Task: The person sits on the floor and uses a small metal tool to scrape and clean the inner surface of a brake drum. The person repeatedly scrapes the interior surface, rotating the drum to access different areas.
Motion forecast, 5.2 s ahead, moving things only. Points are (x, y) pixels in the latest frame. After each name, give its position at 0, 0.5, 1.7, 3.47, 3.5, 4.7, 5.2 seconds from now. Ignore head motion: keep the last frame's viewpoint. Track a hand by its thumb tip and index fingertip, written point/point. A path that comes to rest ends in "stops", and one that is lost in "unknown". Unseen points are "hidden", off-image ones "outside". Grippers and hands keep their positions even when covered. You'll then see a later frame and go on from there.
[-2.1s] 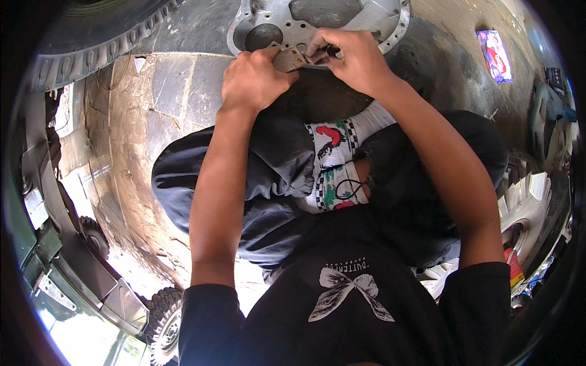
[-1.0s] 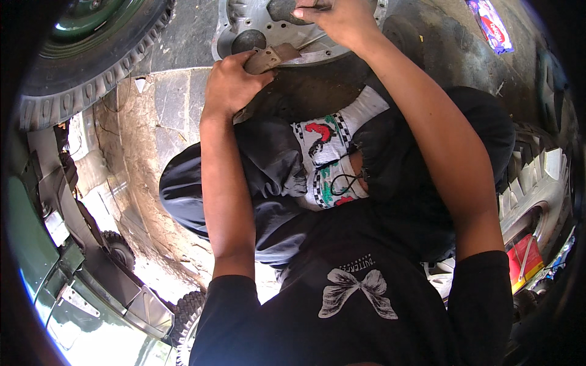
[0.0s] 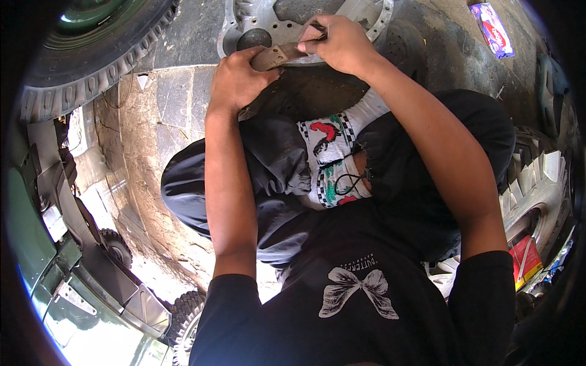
folded piece of sandpaper: (312, 35) (300, 48) (301, 43) (312, 49) (314, 45) (322, 12) (312, 27)
left hand: (274, 72)/(260, 50) (277, 72)/(257, 52) (275, 70)/(256, 52) (275, 72)/(257, 55) (276, 71)/(258, 55) (289, 69)/(261, 57) (289, 70)/(260, 57)
right hand: (300, 47)/(305, 34) (296, 56)/(296, 43) (288, 52)/(297, 39) (300, 50)/(312, 40) (300, 49)/(312, 39) (297, 21)/(304, 19) (302, 39)/(306, 34)

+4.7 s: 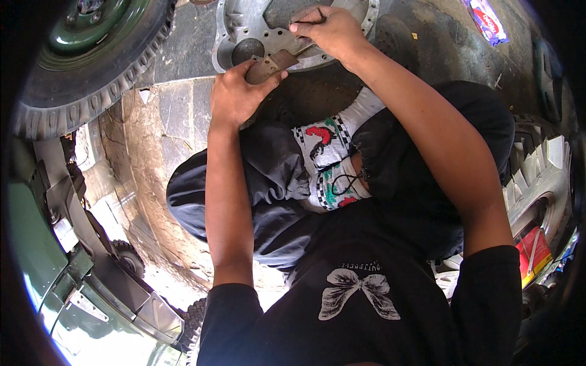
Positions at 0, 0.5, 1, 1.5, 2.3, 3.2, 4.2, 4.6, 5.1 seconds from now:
curved rusty brake shoe: (266, 69) (266, 69) (266, 69) (278, 61) (279, 61) (273, 66) stops
folded piece of sandpaper: (309, 16) (302, 32) (301, 33) (287, 41) (274, 46) (279, 48) (278, 40) stops
left hand: (282, 76)/(254, 66) (282, 77)/(254, 66) (284, 76)/(256, 64) (275, 56)/(266, 41) (268, 58)/(263, 46) (264, 55)/(257, 52) stops
right hand: (286, 28)/(293, 25) (293, 45)/(297, 39) (286, 47)/(288, 43) (278, 38)/(276, 40) (274, 40)/(272, 39) (273, 50)/(272, 42) (268, 48)/(273, 34) (266, 59)/(264, 48) (262, 60)/(264, 52)

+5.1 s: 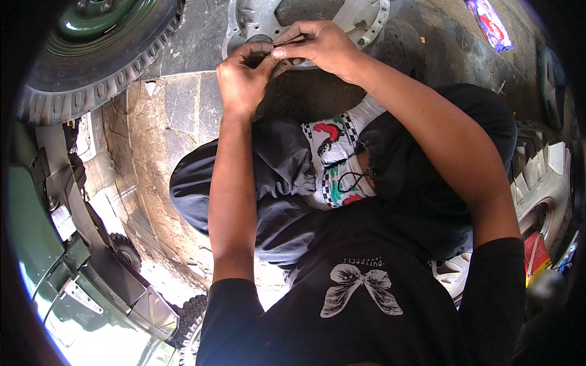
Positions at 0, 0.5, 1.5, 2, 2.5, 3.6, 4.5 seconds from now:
curved rusty brake shoe: (282, 66) (288, 54) (281, 61) stops
folded piece of sandpaper: (288, 38) (297, 22) (305, 39) (302, 41) (298, 40) (301, 53) (293, 44)
left hand: (277, 55)/(267, 48) (291, 59)/(273, 44) (295, 70)/(270, 57) stops
right hand: (274, 56)/(275, 48) (277, 36)/(285, 31) (296, 52)/(297, 40) (292, 51)/(297, 40) (288, 49)/(291, 40) (294, 61)/(295, 49) (288, 53)/(289, 43)

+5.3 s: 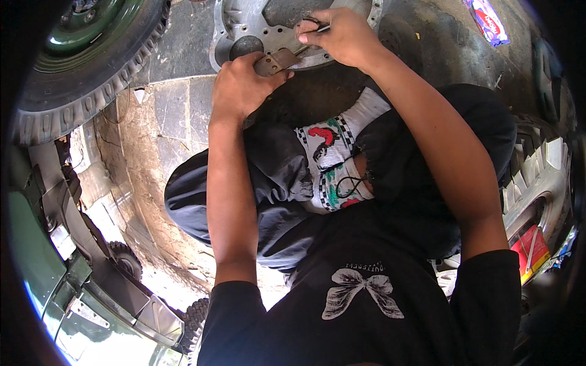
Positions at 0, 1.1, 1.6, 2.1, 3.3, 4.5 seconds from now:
folded piece of sandpaper: (310, 27) (305, 46) stops
right hand: (301, 37)/(307, 25) (300, 54)/(299, 43) (299, 51)/(298, 41) (295, 50)/(298, 40) (294, 49)/(301, 42) (293, 53)/(300, 46)

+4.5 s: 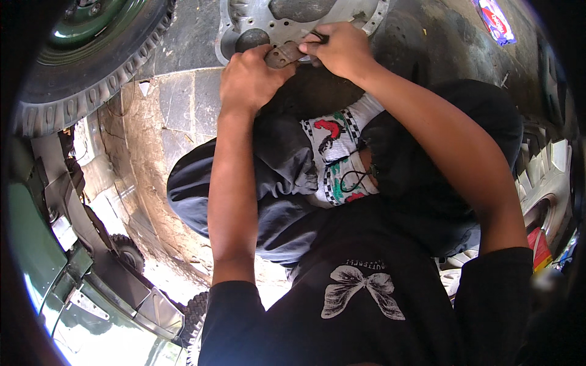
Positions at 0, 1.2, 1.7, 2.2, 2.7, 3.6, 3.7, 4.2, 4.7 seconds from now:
folded piece of sandpaper: (313, 39) (312, 39) (310, 31) (314, 43) (303, 30) (309, 26) (312, 23) (294, 13) (287, 13)
right hand: (300, 45)/(307, 40) (295, 48)/(304, 44) (294, 42)/(303, 36) (297, 49)/(309, 44) (291, 40)/(300, 33) (298, 37)/(301, 32) (299, 34)/(301, 32) (293, 13)/(291, 17) (291, 10)/(284, 15)

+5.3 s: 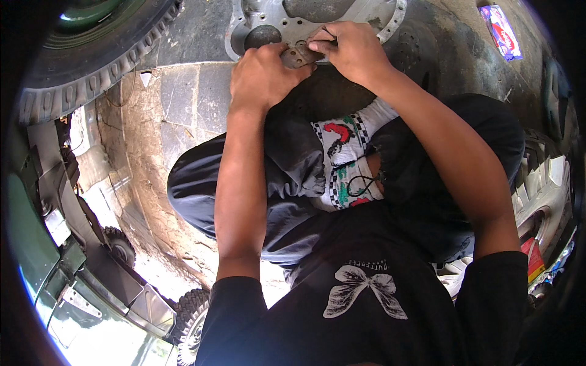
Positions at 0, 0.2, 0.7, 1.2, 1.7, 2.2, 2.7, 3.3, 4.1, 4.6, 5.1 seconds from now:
curved rusty brake shoe: (296, 57) (294, 56) (296, 54) (298, 53) (293, 54) (265, 42) (269, 33) (282, 34) (287, 39) (257, 43) (277, 85)
folded piece of sandpaper: (321, 37) (318, 37) (321, 33) (327, 34) outside outside outside outside (319, 9) outside outside
left hand: (307, 70)/(282, 52) (306, 72)/(280, 51) (303, 68)/(279, 47) (304, 66)/(280, 49) (307, 67)/(280, 51) (289, 44)/(268, 38) (295, 40)/(279, 34) (296, 43)/(274, 35) (302, 45)/(277, 37) (271, 58)/(264, 46) (234, 52)/(252, 27)
right hand: (310, 44)/(315, 38) (306, 47)/(310, 40) (310, 40)/(315, 33) (314, 40)/(318, 38) (306, 5)/(309, 10) (302, 5)/(306, 2) (304, 9)/(302, 8) (299, 8)/(306, 7) (302, 25)/(311, 21) outside outside

